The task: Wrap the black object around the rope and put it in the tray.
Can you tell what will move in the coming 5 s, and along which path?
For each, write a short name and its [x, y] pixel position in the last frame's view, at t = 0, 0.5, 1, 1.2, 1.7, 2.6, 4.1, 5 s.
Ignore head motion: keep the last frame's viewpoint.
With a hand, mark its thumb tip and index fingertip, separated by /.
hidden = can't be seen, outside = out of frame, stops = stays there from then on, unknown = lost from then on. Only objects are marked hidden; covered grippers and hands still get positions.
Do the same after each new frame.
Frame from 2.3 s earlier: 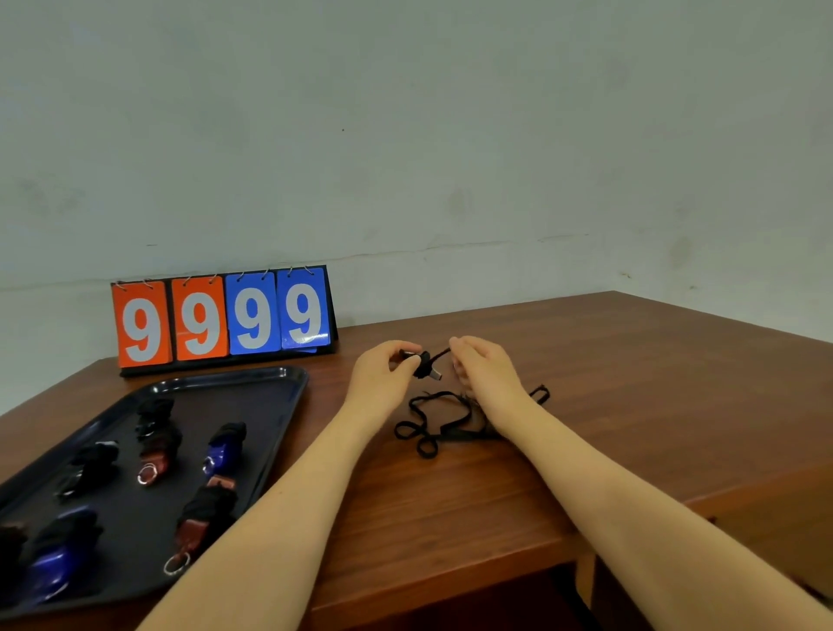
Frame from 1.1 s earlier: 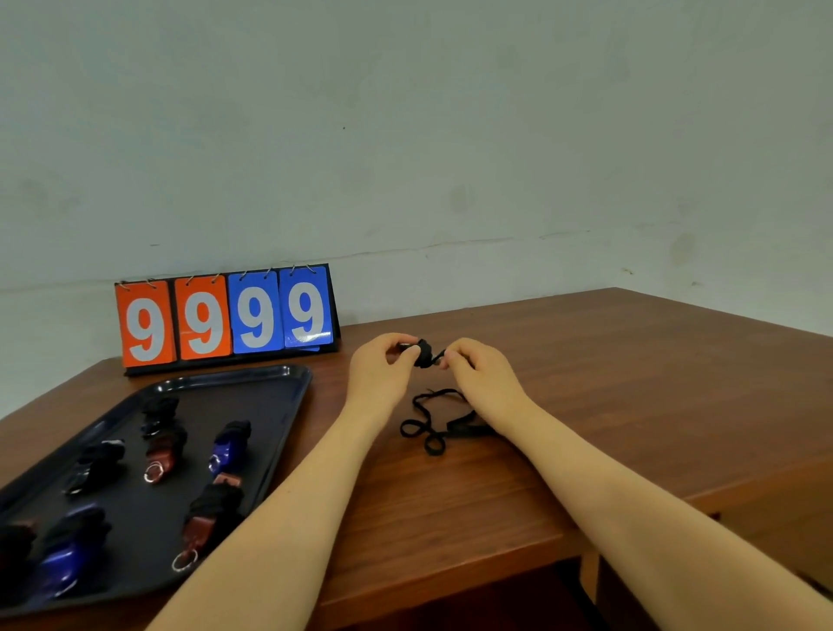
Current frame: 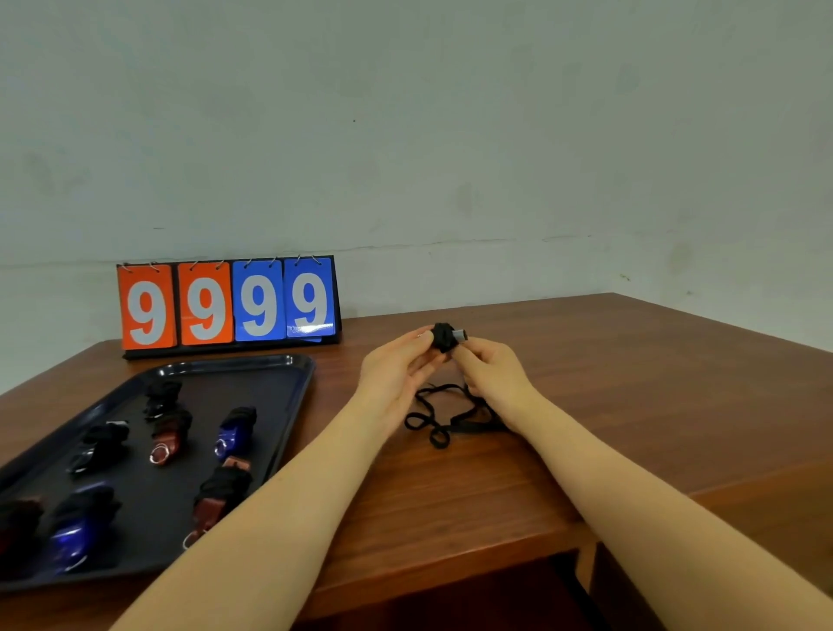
black whistle with black cord: [444, 337] [422, 345] [446, 355] [445, 351] [453, 352] [429, 355] stops
left hand: [430, 341]/[434, 331] [411, 341]/[415, 327] [433, 351]/[443, 339] [432, 349]/[448, 333] [453, 351]/[459, 347] [418, 335]/[426, 344] [427, 332]/[438, 338] [431, 338]/[437, 346]

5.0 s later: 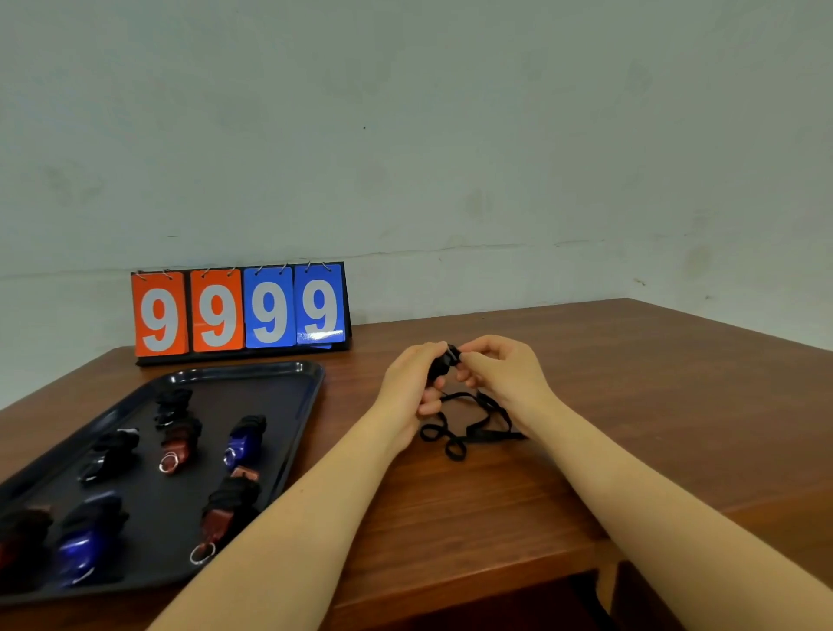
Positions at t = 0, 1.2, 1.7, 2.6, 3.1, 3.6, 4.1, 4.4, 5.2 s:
black whistle with black cord: [442, 363] [440, 354] [441, 354] [459, 351] [457, 351] [274, 385] [207, 394] [218, 398] [217, 398]
left hand: [443, 346]/[449, 354] [442, 339]/[456, 349] [437, 342]/[457, 350] [434, 343]/[452, 346] [414, 321]/[419, 303] [58, 410]/[73, 421] [44, 450]/[76, 442] [44, 450]/[77, 434] [38, 448]/[68, 435]
right hand: [464, 357]/[454, 354] [455, 342]/[447, 341] [451, 351]/[444, 349] [457, 344]/[463, 333] [448, 340]/[449, 331] [259, 372]/[272, 363] [186, 381]/[204, 377] [197, 384]/[222, 387] [152, 436]/[185, 427]

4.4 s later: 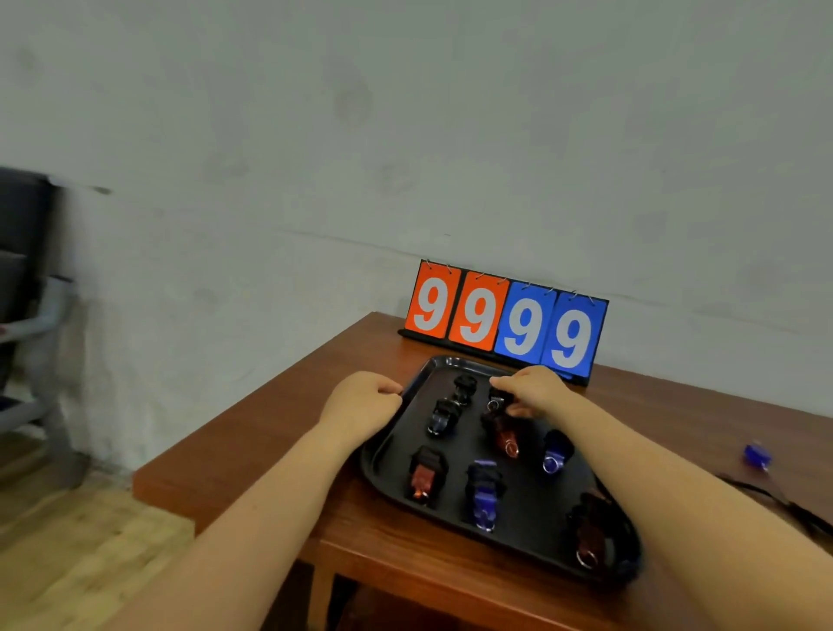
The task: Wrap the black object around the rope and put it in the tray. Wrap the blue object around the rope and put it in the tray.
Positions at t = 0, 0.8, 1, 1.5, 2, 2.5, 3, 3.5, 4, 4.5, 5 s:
blue whistle with black cord: [758, 455] [758, 455] [758, 455] [758, 455] [758, 455] [733, 463] [729, 467] [648, 403] [625, 411] [761, 520] [666, 475]
left hand: [397, 394]/[410, 389] [399, 393]/[408, 388] [402, 393]/[405, 388] [631, 400]/[638, 396] [744, 474]/[763, 474] [678, 430]/[679, 424] [744, 489]/[748, 482] [666, 383]/[687, 401] [640, 382]/[654, 401] [824, 478]/outside [711, 424]/[713, 439]
right hand: [490, 379]/[501, 388] [482, 418]/[496, 418] [497, 391]/[514, 399] [795, 466]/[781, 469] [827, 467]/[821, 483] [744, 487]/[742, 492] [795, 495]/[796, 503] outside outside outside outside

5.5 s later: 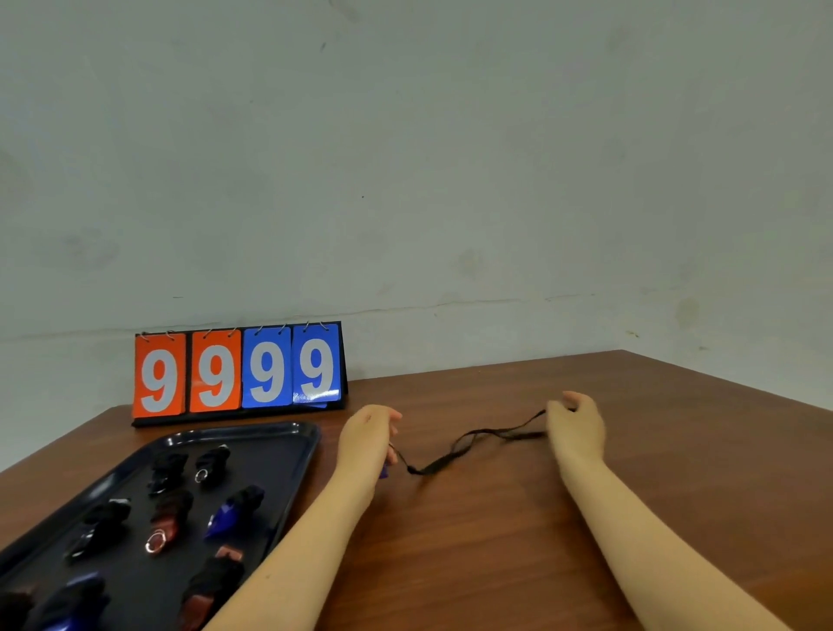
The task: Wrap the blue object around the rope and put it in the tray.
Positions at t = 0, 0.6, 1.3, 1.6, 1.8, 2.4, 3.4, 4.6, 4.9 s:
blue whistle with black cord: [384, 468] [406, 438] [430, 415] [415, 421] [412, 420] [409, 426] [436, 416] [467, 430] [454, 420]
left hand: [388, 413]/[398, 420] [427, 420]/[430, 436] [423, 410]/[425, 400] [410, 415]/[397, 403] [408, 414]/[398, 402] [408, 420]/[406, 403] [432, 413]/[433, 398] [455, 428]/[464, 409] [447, 422]/[452, 402]
right hand: [556, 404]/[562, 390] [476, 400]/[474, 425] [449, 444]/[446, 452] [420, 459]/[408, 455] [433, 442]/[423, 447] [429, 457]/[421, 469] [436, 446]/[430, 466] [468, 409]/[465, 436] [461, 431]/[452, 448]

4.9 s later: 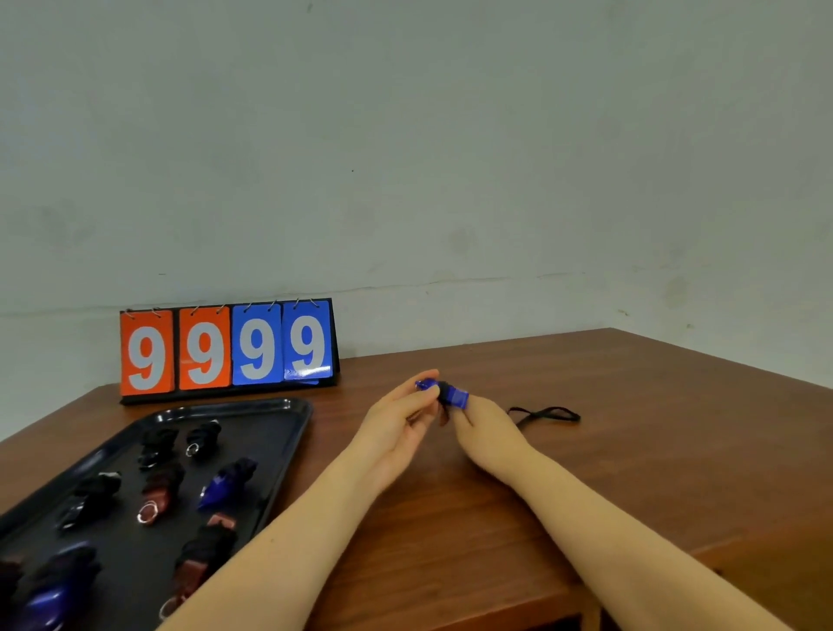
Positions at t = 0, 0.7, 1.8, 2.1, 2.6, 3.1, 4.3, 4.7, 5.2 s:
blue whistle with black cord: [445, 393] [434, 405] [404, 395] [415, 405] [452, 403] [422, 386] [456, 381] [413, 377] [430, 388]
left hand: [438, 394]/[443, 374] [429, 399]/[434, 381] [397, 388]/[398, 372] [405, 393]/[410, 378] [440, 401]/[449, 384] [411, 387]/[413, 375] [436, 381]/[445, 368] [400, 381]/[400, 368] [421, 382]/[421, 362]
right hand: [451, 404]/[443, 420] [456, 379]/[443, 395] [428, 413]/[421, 430] [431, 412]/[425, 432] [455, 379]/[451, 397] [434, 400]/[437, 425] [465, 387]/[452, 395] [428, 406]/[434, 418] [450, 385]/[447, 391]

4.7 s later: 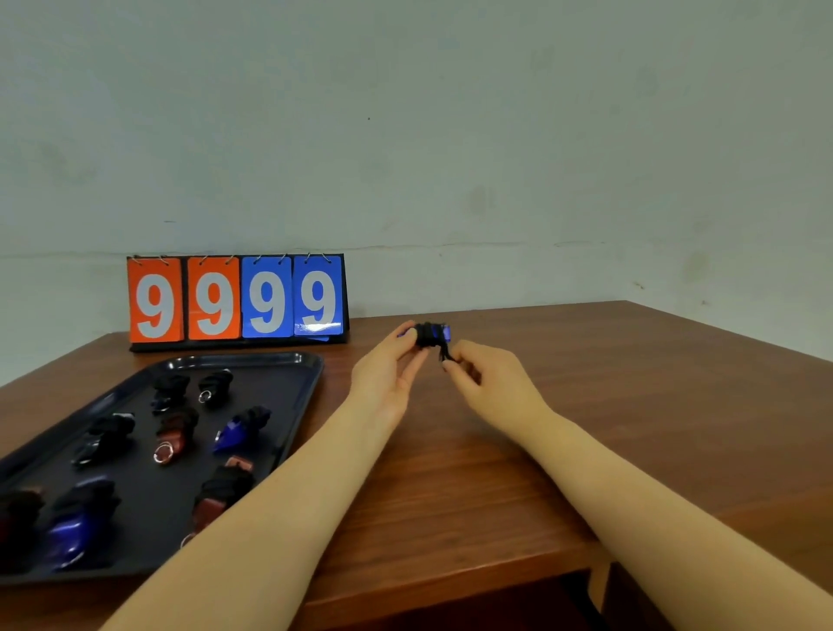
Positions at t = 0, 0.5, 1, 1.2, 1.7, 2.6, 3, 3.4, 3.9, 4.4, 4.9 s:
blue whistle with black cord: [431, 334] [448, 346] [457, 348] [458, 351] [455, 358] [427, 351] [433, 349] [433, 360] [442, 368] [456, 362] [436, 362]
left hand: [417, 338]/[417, 325] [438, 339]/[440, 319] [438, 348]/[444, 331] [438, 346]/[446, 334] [462, 338]/[462, 363] [432, 325]/[442, 365] [436, 334]/[446, 362] [431, 334]/[443, 359] [436, 342]/[450, 376] [458, 343]/[464, 361] [439, 344]/[452, 370]
right hand: [445, 364]/[450, 376] [468, 344]/[464, 351] [475, 340]/[469, 342] [472, 341]/[463, 343] [462, 342]/[457, 349] [473, 333]/[469, 337] [454, 353]/[451, 357] [449, 356]/[445, 359] [457, 348]/[449, 356] [461, 341]/[448, 349] [454, 358]/[448, 353]

